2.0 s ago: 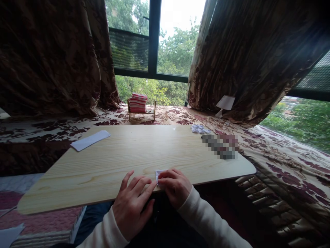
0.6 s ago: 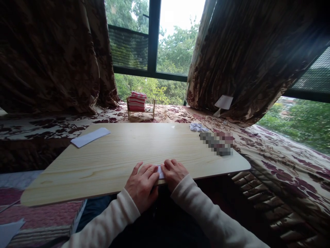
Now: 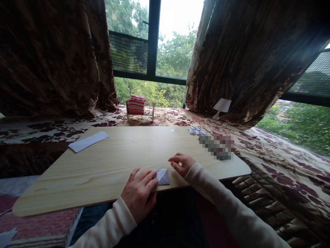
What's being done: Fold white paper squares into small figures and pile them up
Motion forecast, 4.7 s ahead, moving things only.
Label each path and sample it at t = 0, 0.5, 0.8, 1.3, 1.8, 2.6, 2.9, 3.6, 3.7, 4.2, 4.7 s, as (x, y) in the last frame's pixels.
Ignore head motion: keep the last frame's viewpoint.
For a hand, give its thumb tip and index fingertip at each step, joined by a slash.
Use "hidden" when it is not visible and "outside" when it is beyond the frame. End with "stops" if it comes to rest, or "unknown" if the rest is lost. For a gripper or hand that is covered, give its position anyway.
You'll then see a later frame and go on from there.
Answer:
folded white paper square: (162, 177) (158, 171) (160, 162) (160, 166) (156, 160) (154, 164) (154, 161) (157, 155) (159, 155) (163, 155) (163, 159)
left hand: (155, 192)/(161, 181) (154, 169)/(155, 164) (159, 157)/(159, 164) (160, 160)/(158, 168) (155, 156)/(156, 161) (153, 151)/(153, 159) (154, 150)/(154, 158) (152, 152)/(152, 160) (153, 152)/(153, 161) (164, 161)/(163, 167) (165, 162)/(163, 170)
right hand: (171, 163)/(168, 162) (160, 167)/(162, 168) (160, 154)/(159, 156) (159, 155)/(159, 160) (161, 152)/(158, 159) (157, 157)/(161, 165) (158, 155)/(158, 162) (166, 147)/(164, 160) (160, 152)/(162, 160) (163, 151)/(164, 159) (166, 150)/(165, 158)

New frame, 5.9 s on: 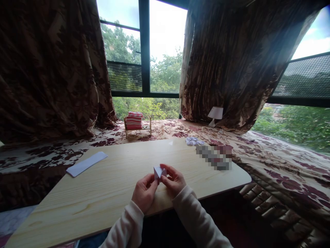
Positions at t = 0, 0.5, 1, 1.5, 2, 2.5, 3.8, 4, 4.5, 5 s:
folded white paper square: (159, 173) (162, 174) (157, 175) (152, 177) (149, 176) (149, 175) (156, 189) stops
left hand: (161, 180)/(164, 175) (159, 181)/(160, 169) (152, 174)/(153, 170) (148, 172)/(152, 172) (149, 171)/(150, 174) (147, 173)/(147, 173) (154, 172)/(154, 177) (154, 175)/(157, 173) (154, 174)/(156, 178) (148, 171)/(149, 178)
right hand: (160, 177)/(160, 166) (168, 167)/(165, 171) (161, 176)/(160, 170) (159, 178)/(157, 178) (159, 184)/(157, 176) (163, 180)/(165, 180) (160, 180)/(158, 174) (159, 180)/(155, 179) (158, 178)/(155, 180) (161, 176)/(160, 173)

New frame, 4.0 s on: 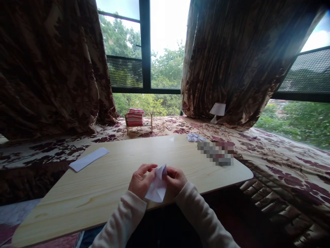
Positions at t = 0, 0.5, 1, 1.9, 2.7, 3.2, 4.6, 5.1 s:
folded white paper square: (157, 185) (158, 184) (157, 184) (157, 190) (156, 192) (155, 193) stops
left hand: (155, 171)/(158, 168) (155, 169)/(157, 173) (149, 166)/(150, 173) (153, 177)/(150, 178) (151, 181)/(150, 181) (148, 186)/(150, 187) (151, 187)/(154, 185) (151, 188)/(153, 185)
right hand: (160, 175)/(157, 174) (159, 174)/(156, 175) (163, 171)/(161, 168) (161, 177)/(162, 179) (159, 180)/(156, 179) (158, 181)/(156, 181) (157, 185)/(154, 182) (158, 188)/(154, 184)

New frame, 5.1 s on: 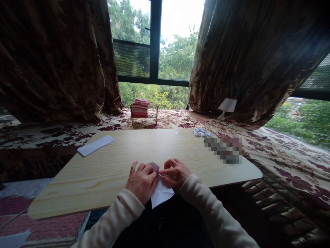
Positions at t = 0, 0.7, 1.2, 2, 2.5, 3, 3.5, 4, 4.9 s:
left hand: (156, 178)/(158, 175) (156, 179)/(159, 176) (155, 180)/(159, 176) (156, 179)/(158, 177) (157, 179)/(158, 176) (157, 179)/(160, 172) (157, 180)/(161, 174) (157, 180)/(161, 176) (161, 183)/(163, 176)
right hand: (163, 179)/(159, 174) (169, 178)/(161, 177) (161, 177)/(161, 174) (163, 177)/(160, 177) (165, 179)/(158, 175) (167, 178)/(163, 178) (168, 179)/(163, 177) (172, 179)/(166, 178) (172, 181)/(165, 178)

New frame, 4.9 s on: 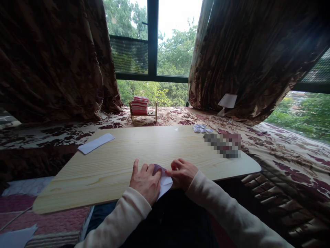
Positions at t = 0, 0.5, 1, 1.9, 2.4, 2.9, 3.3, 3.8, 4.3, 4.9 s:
left hand: (160, 178)/(162, 171) (161, 180)/(162, 171) (161, 182)/(163, 176) (155, 172)/(157, 170) (154, 172)/(157, 173) (153, 178)/(156, 175) (154, 178)/(156, 175) (153, 178)/(157, 175) (156, 176)/(160, 172) (155, 177)/(160, 174)
right hand: (171, 176)/(164, 173) (171, 177)/(165, 173) (176, 171)/(166, 168) (168, 182)/(163, 178) (167, 181)/(161, 174) (167, 181)/(161, 176) (165, 181)/(159, 175) (168, 182)/(159, 173) (172, 186)/(162, 177) (170, 185)/(161, 176)

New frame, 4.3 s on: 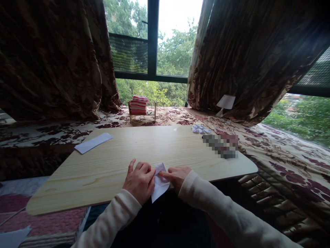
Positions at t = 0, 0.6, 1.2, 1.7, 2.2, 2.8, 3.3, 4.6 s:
folded white paper square: (160, 183) (160, 183) (158, 184) (158, 184) (154, 184) (154, 181) (153, 180) (158, 183)
left hand: (154, 176)/(158, 172) (153, 177)/(158, 174) (152, 178)/(155, 177) (154, 174)/(154, 176) (150, 176)/(154, 175) (150, 172)/(152, 174) (149, 173)/(151, 175) (154, 187)/(157, 176)
right hand: (170, 186)/(160, 177) (168, 185)/(160, 176) (164, 182)/(155, 172) (164, 176)/(155, 172) (162, 175)/(156, 174) (161, 177)/(153, 176) stops

